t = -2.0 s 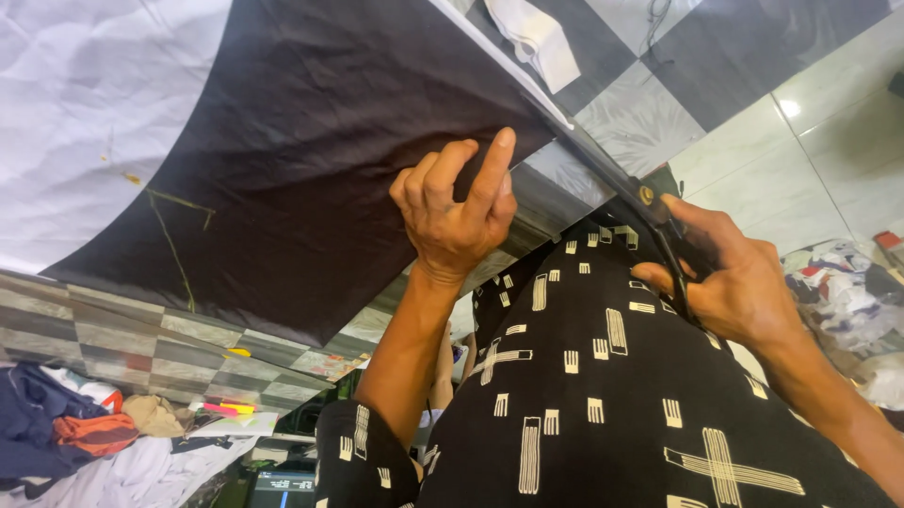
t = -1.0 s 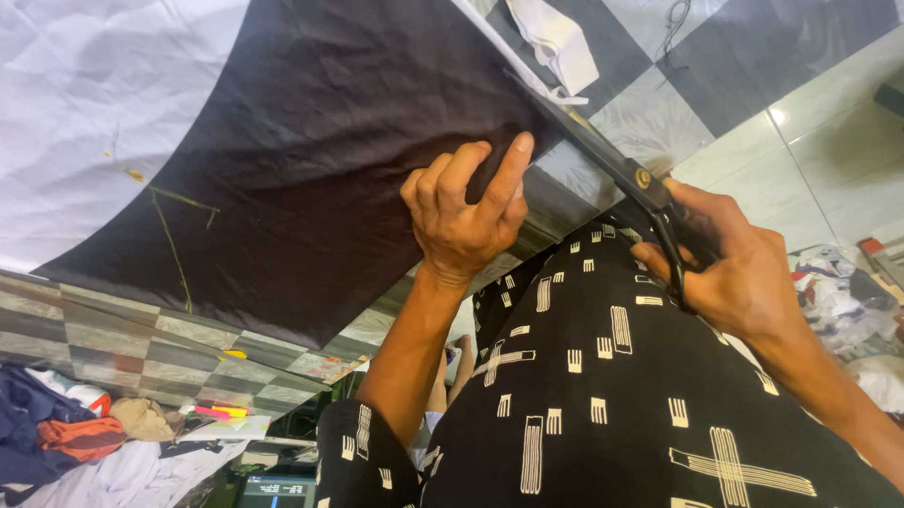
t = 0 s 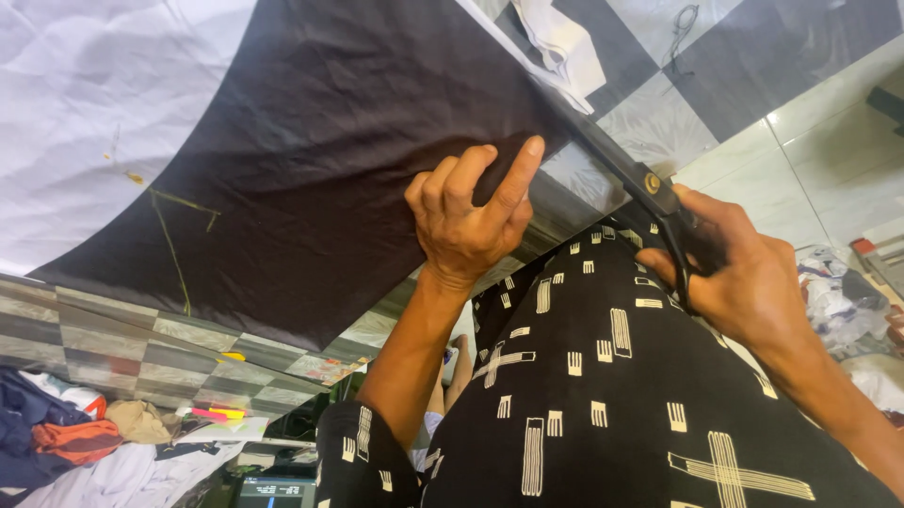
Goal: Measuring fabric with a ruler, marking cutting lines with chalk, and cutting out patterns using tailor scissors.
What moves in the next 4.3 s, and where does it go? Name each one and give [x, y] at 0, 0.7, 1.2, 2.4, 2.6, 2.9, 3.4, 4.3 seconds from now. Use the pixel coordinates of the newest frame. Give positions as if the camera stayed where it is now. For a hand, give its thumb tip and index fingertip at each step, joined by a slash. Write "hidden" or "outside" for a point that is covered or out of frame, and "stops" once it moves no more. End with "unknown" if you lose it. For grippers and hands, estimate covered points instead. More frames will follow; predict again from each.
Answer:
large black tailor scissors: [650, 185] [624, 166] [619, 166] [567, 119] [573, 116] [597, 144] [551, 80] [490, 36]
left hand: [507, 180]/[534, 146] [512, 180]/[535, 145] [517, 186]/[531, 144] [511, 181]/[531, 144] [507, 179]/[531, 144] [504, 177]/[526, 142] [505, 178]/[525, 140] [507, 189]/[519, 160]
right hand: [647, 263]/[679, 189] [626, 242]/[659, 176] [613, 251]/[663, 175] [561, 212]/[617, 144] [568, 208]/[617, 149] [589, 238]/[638, 160] [543, 184]/[594, 112] [489, 151]/[539, 89]

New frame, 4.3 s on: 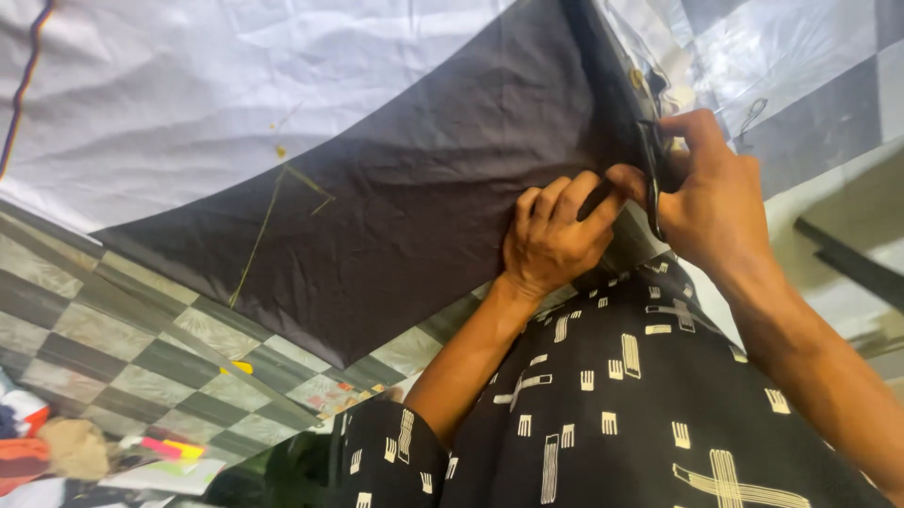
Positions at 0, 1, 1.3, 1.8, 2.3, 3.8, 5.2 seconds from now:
large black tailor scissors: [633, 87] [556, 69] [576, 93] [542, 31] outside outside outside
white fabric offcut strips: [664, 63] [664, 63] [664, 63] [664, 63] outside outside outside
left hand: [610, 209]/[625, 186] [534, 232]/[555, 215] [536, 230]/[563, 213] [523, 226]/[543, 204] [560, 201]/[573, 180] [571, 40]/[571, 30] [578, 37]/[581, 30]
right hand: [612, 171]/[658, 132] [527, 165]/[571, 134] [550, 189]/[588, 157] [517, 113]/[550, 95] [851, 15]/outside outside outside

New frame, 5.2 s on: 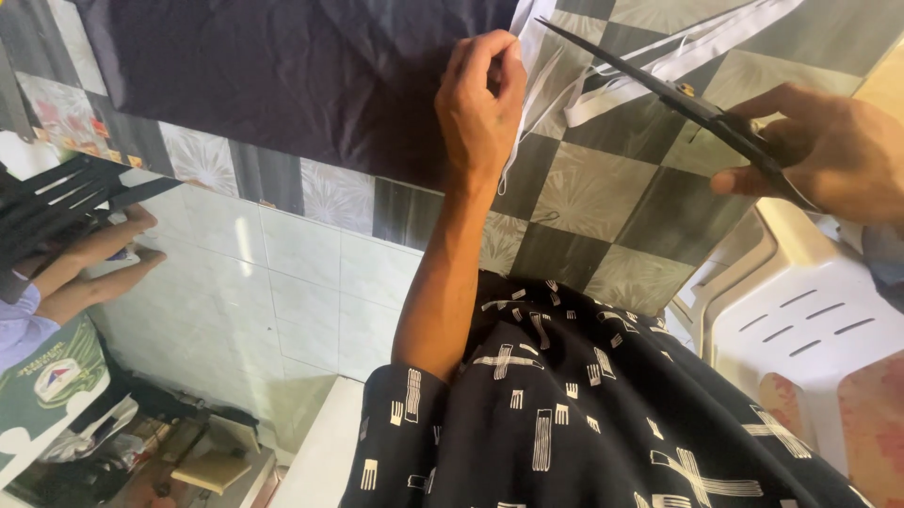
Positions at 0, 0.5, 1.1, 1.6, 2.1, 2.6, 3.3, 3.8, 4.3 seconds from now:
large black tailor scissors: [682, 100] [684, 82] [689, 56] [712, 64] [701, 69] [654, 45] [667, 52] [605, 26] [566, 12]
left hand: [510, 50]/[514, 46] [509, 64]/[505, 49] [511, 71]/[525, 46] [512, 78]/[526, 44] [513, 81]/[528, 43] [512, 78]/[530, 44] [517, 80]/[532, 44] [518, 79]/[530, 42] [525, 72]/[532, 43]
right hand: [714, 182]/[732, 127] [720, 168]/[737, 99] [729, 141]/[747, 64] [751, 142]/[752, 72] [738, 154]/[757, 89] [678, 132]/[706, 80] [696, 139]/[728, 94] [631, 111]/[638, 62] [578, 94]/[580, 73]

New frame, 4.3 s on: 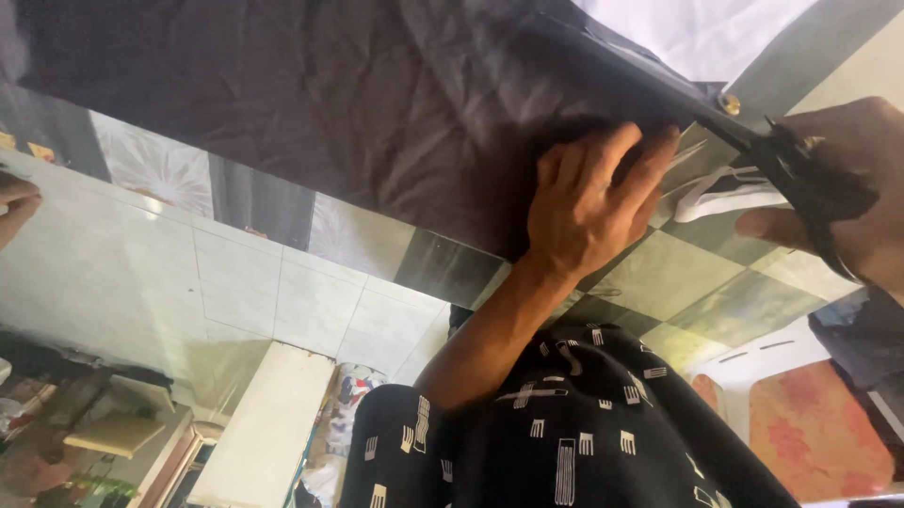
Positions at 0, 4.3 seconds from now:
large black tailor scissors: [725, 113] [842, 166]
left hand: [649, 164]/[672, 136] [683, 128]/[678, 123]
right hand: [726, 222]/[715, 181] [873, 261]/[881, 176]

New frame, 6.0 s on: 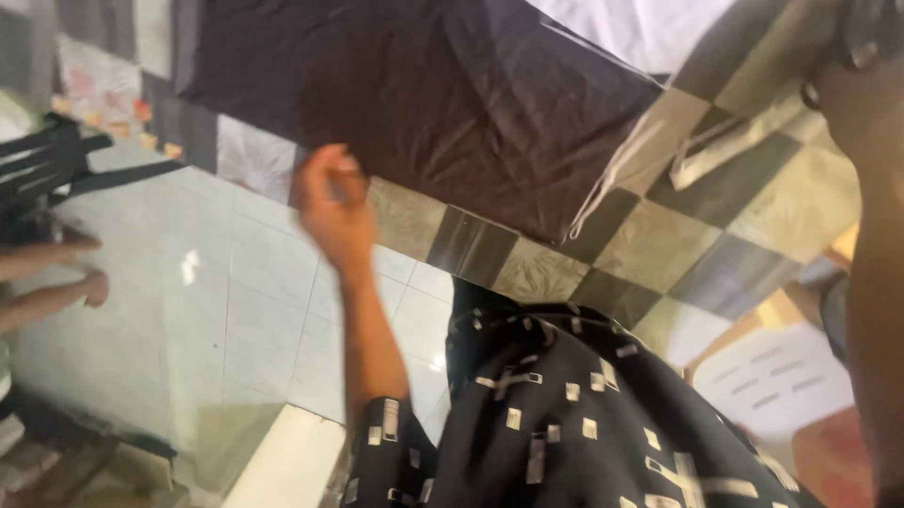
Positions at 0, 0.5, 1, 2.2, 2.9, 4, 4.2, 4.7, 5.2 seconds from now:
large black tailor scissors: [862, 31] hidden hidden hidden hidden outside stops
long metal ruler: hidden hidden outside [400, 96] [486, 63] [471, 36] [455, 34] stops
left hand: [345, 166]/[339, 153] [56, 6]/outside outside [465, 161]/[451, 157] [505, 96]/[488, 88] [424, 25]/outside [396, 25]/outside [395, 18]/outside [397, 19]/outside

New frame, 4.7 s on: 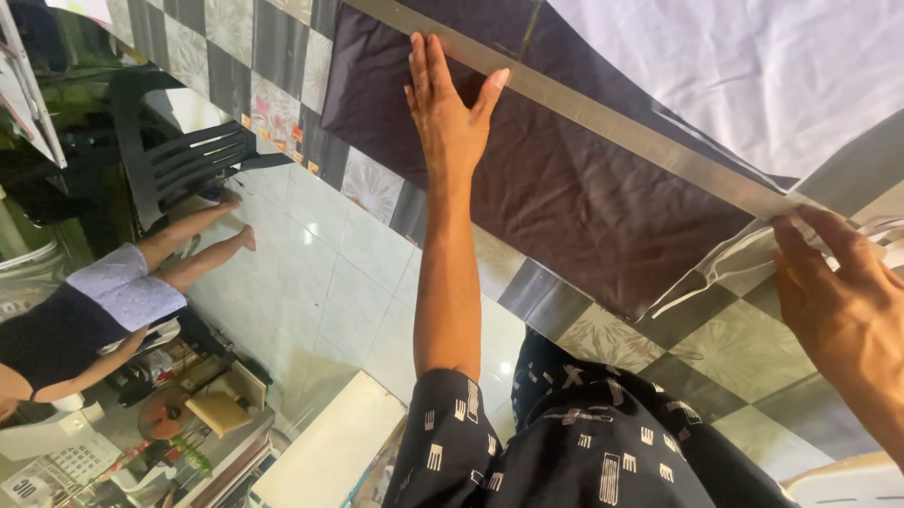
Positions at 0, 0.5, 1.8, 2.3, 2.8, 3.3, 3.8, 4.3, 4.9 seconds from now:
long metal ruler: [558, 97] [562, 96] [548, 74] [485, 39] [523, 73] [577, 86] [564, 89] [549, 124] [325, 144]
yellow tailor's chalk: hidden hidden outside outside [376, 7] [571, 125] [812, 270] [801, 338] [853, 331]
left hand: [503, 74]/[430, 36] [506, 73]/[431, 33] [547, 67]/[431, 19] [535, 57]/[417, 7] [544, 67]/[427, 19] [537, 67]/[452, 40] [535, 78]/[463, 46] [705, 223]/[705, 235] [406, 188]/[421, 191]
right hand: [781, 242]/[776, 224] [790, 247]/[778, 224] outside unknown

